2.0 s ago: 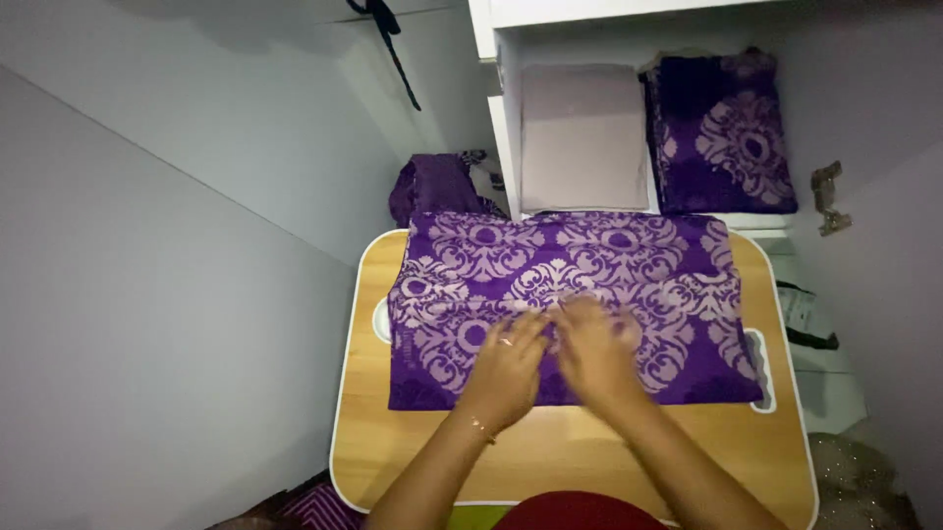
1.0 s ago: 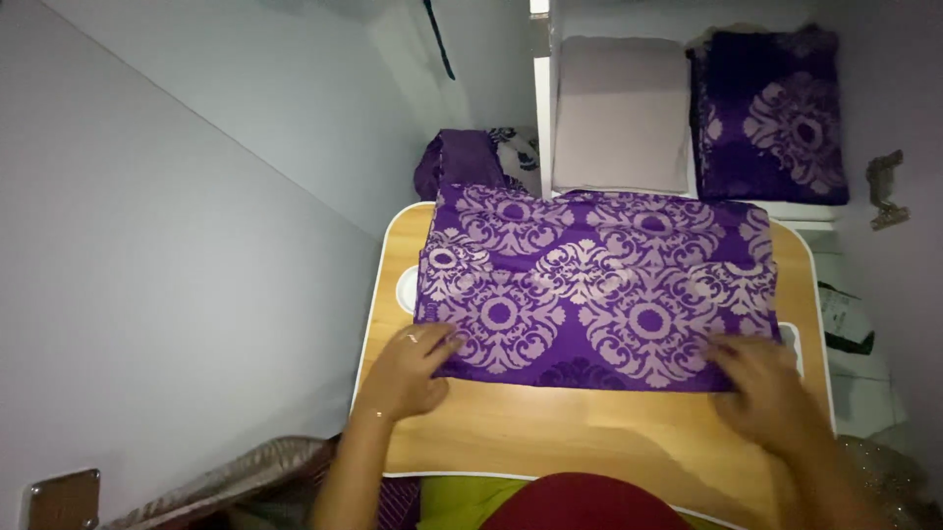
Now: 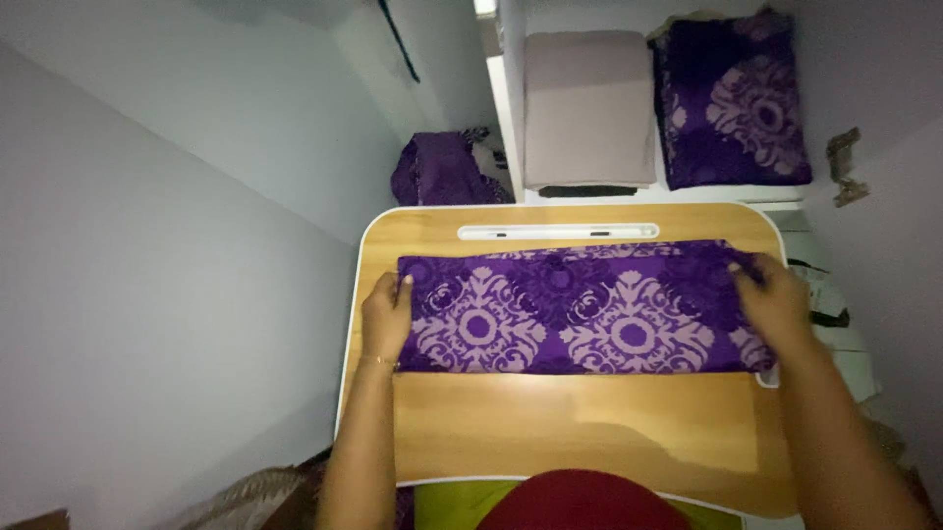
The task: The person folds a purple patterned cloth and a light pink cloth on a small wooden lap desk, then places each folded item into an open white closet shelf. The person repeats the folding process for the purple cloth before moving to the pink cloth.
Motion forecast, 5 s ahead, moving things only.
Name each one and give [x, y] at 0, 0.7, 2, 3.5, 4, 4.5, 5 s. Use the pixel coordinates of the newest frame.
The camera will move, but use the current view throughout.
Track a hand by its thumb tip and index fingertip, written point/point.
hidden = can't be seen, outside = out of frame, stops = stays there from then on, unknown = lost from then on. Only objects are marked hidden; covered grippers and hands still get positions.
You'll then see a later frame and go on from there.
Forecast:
purple patterned cloth: [578, 312] [570, 304] [574, 292] [573, 303] stops
left hand: [406, 277]/[408, 286] [401, 272]/[393, 273] [543, 301]/[547, 259] [559, 319]/[564, 278] [478, 303]/[467, 261] [498, 295]/[489, 250] [507, 324]/[500, 281]
right hand: [735, 263]/[744, 265] [730, 249]/[742, 244] [558, 314]/[548, 272] [573, 307]/[572, 276] [666, 287]/[687, 244] [633, 284]/[642, 246] [623, 310]/[638, 264]

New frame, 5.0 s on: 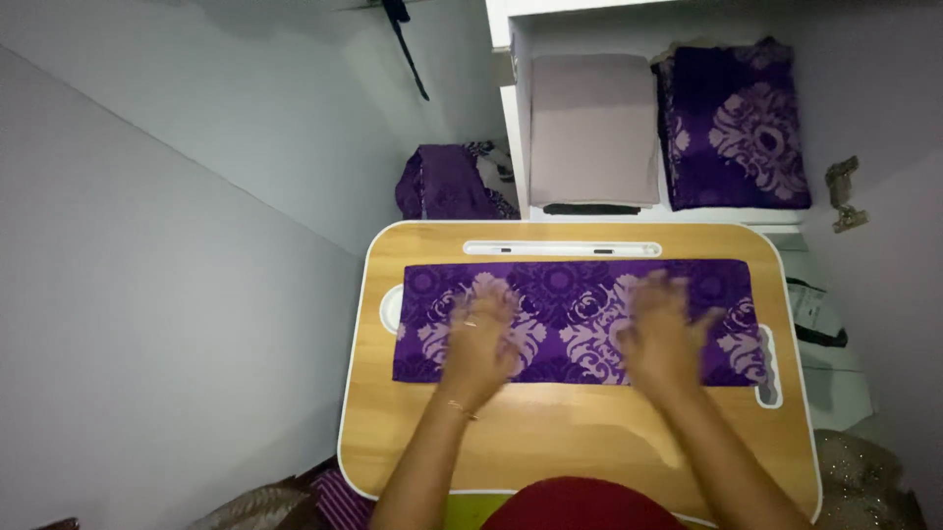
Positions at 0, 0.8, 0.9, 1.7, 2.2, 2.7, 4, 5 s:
purple patterned cloth: [575, 322] [576, 319] [577, 320] [586, 302] [582, 304] [587, 306] [579, 312] [668, 308]
left hand: [512, 339]/[505, 296] [413, 368]/[426, 340] [407, 360]/[420, 340] [508, 296]/[508, 268] [471, 303]/[449, 262] [447, 302]/[417, 304] [450, 276]/[449, 266] [636, 346]/[633, 290]
right hand: [629, 327]/[643, 281] [736, 378]/[722, 348] [749, 368]/[729, 349] [624, 278]/[621, 254] [693, 295]/[712, 258] [644, 279]/[649, 235] [628, 251]/[582, 226] [738, 290]/[741, 273]

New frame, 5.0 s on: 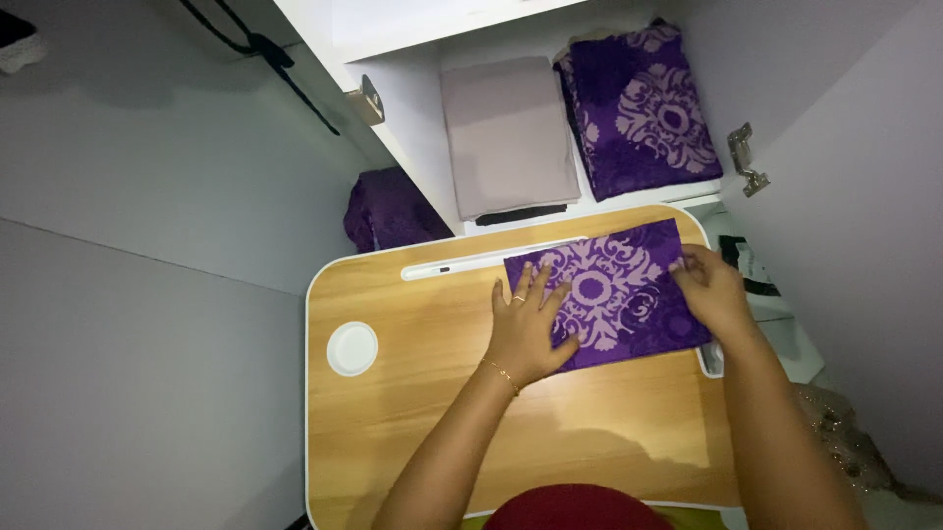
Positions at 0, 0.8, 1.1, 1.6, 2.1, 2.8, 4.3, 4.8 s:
purple patterned cloth: [607, 297] [610, 287] [608, 292] [604, 307] [610, 306] [610, 309] [639, 131] [647, 124]
left hand: [579, 341]/[567, 287] [575, 348]/[554, 268] [578, 348]/[555, 272] [532, 347]/[539, 331] [559, 341]/[568, 308] [575, 315]/[555, 296] [619, 174]/[616, 159] [575, 221]/[590, 211]
right hand: [669, 267]/[671, 251] [577, 296]/[578, 259] [619, 274]/[627, 233] [589, 285]/[567, 248] [603, 312]/[609, 270] [645, 315]/[659, 306] [683, 128]/[677, 102] [625, 200]/[625, 155]

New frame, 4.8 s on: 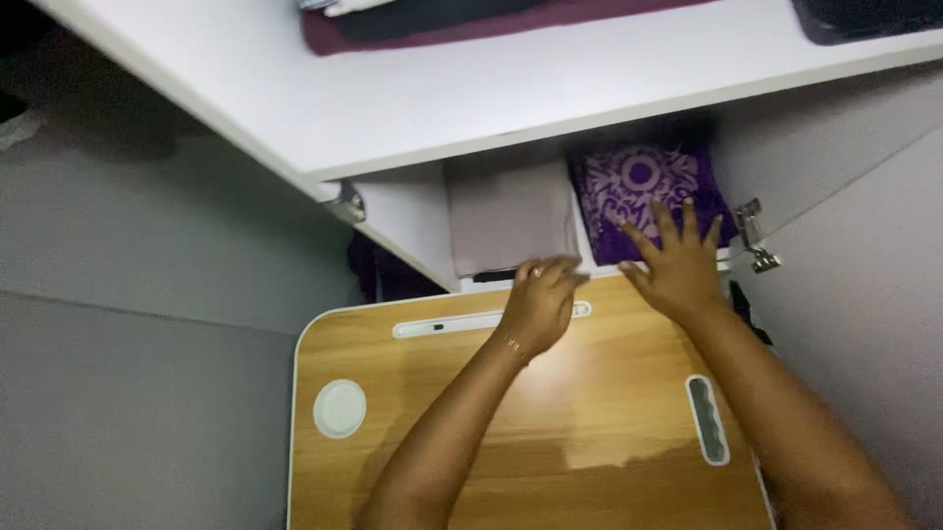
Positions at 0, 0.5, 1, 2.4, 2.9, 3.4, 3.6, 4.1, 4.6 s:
purple patterned cloth: [645, 194] [614, 201] stops
left hand: [569, 292]/[584, 281] [472, 369]/[462, 331] [460, 372]/[441, 340] outside outside outside outside outside outside
right hand: [622, 268]/[623, 222] [593, 301]/[596, 254] [523, 373]/[529, 334] outside outside outside outside outside outside

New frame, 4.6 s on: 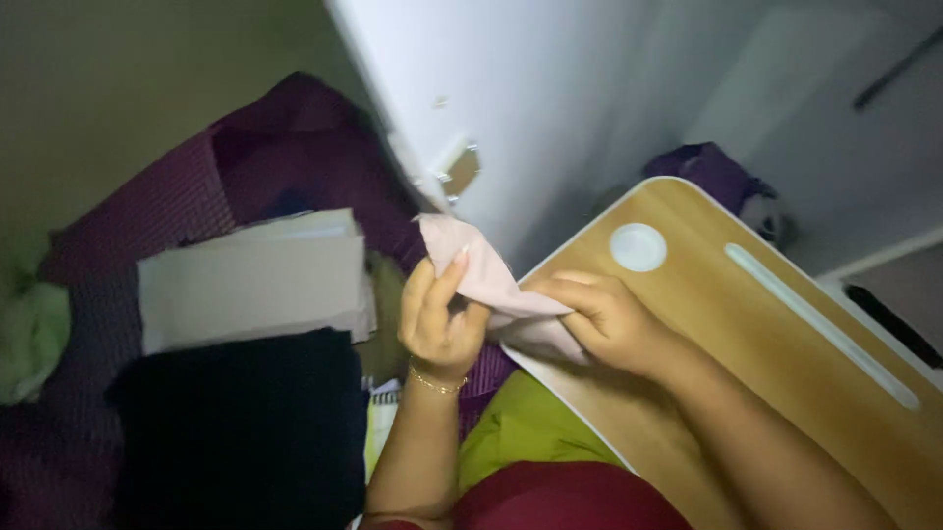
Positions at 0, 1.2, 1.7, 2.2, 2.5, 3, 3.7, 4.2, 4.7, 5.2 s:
light pink cloth: [498, 291] outside outside [899, 351] [821, 383] [836, 389] [815, 376] [815, 377] [891, 390] [876, 423]
left hand: [477, 282]/[463, 265] [830, 244]/[807, 186] [833, 144]/[830, 135] [689, 232]/[700, 242] [631, 284]/[638, 291] [677, 220]/[679, 218] [757, 352]/[784, 333] [684, 226]/[700, 215] [708, 196]/[695, 199] [763, 160]/[754, 156]
right hand: [567, 304]/[518, 288] outside outside outside outside outside [820, 394]/[850, 367] outside unknown

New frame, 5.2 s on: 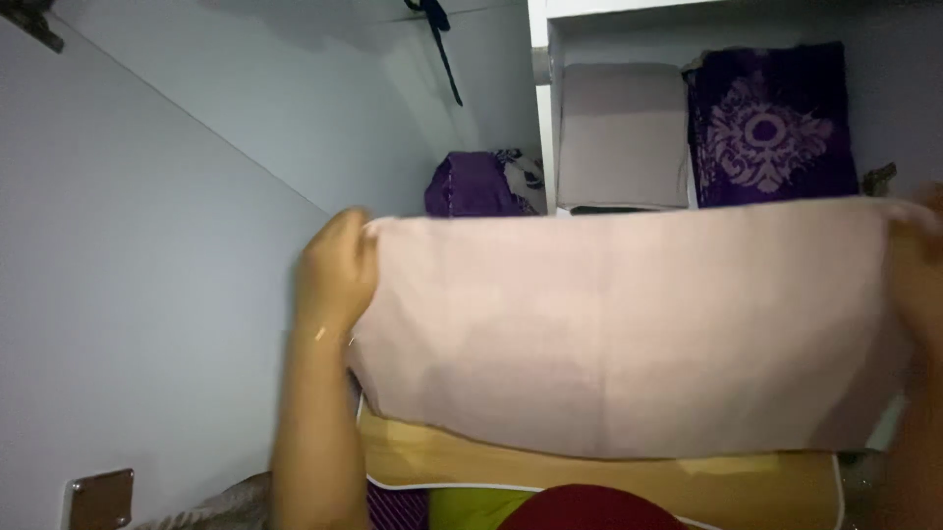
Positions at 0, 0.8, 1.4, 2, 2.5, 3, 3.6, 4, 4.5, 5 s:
light pink cloth: [619, 331] [599, 325] [601, 316] [609, 335] [599, 335] [593, 332] [599, 344] [602, 345] [598, 335] [589, 337]
left hand: [374, 232]/[371, 229] [509, 273]/[502, 242] [540, 302]/[539, 265] [516, 327]/[501, 286] [480, 341]/[442, 292] [484, 329]/[472, 288] [573, 291]/[587, 263] [558, 294]/[556, 260] [524, 282]/[517, 243] [434, 267]/[411, 238]

